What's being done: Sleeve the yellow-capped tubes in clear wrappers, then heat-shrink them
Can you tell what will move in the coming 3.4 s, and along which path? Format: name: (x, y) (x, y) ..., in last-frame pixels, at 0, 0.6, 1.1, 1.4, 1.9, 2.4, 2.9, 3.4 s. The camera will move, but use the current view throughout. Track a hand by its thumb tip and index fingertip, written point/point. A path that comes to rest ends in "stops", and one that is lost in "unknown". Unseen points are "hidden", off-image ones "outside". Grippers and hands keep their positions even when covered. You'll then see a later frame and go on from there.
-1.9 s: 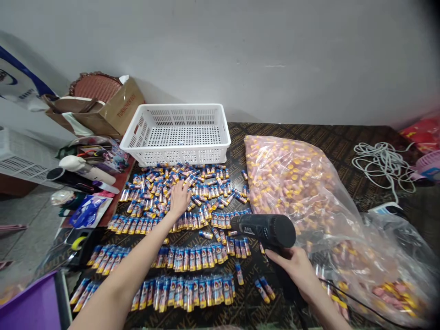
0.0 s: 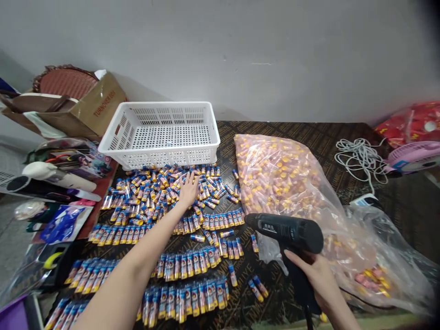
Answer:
black heat gun: (288, 236) (243, 230) (269, 234) (232, 221) (236, 224) (335, 234) (299, 231) (282, 232)
yellow-capped tube in blue wrapper: hidden hidden hidden (161, 199) (160, 208) hidden hidden hidden
left hand: (197, 187)/(200, 178) (200, 205)/(193, 204) (182, 199)/(181, 195) (164, 200)/(164, 197) (164, 209)/(165, 207) (241, 232)/(250, 225) (207, 186)/(213, 178) (209, 230)/(227, 222)
right hand: (286, 251)/(284, 246) (243, 249)/(241, 242) (267, 251)/(265, 246) (231, 238)/(230, 230) (237, 243)/(235, 234) (336, 251)/(323, 238) (300, 246)/(298, 237) (280, 247)/(279, 244)

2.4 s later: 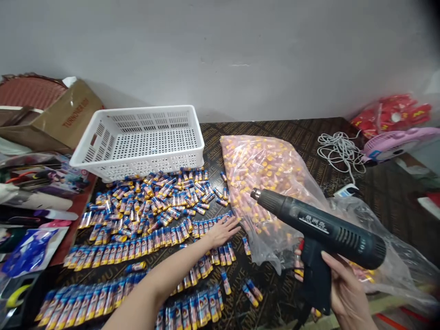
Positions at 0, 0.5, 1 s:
black heat gun: (318, 232) (285, 231) (269, 234)
left hand: (232, 237)/(240, 228) (193, 192)/(199, 183) (199, 239)/(217, 227)
right hand: (319, 250)/(308, 237) (286, 247)/(284, 237) (267, 250)/(267, 246)

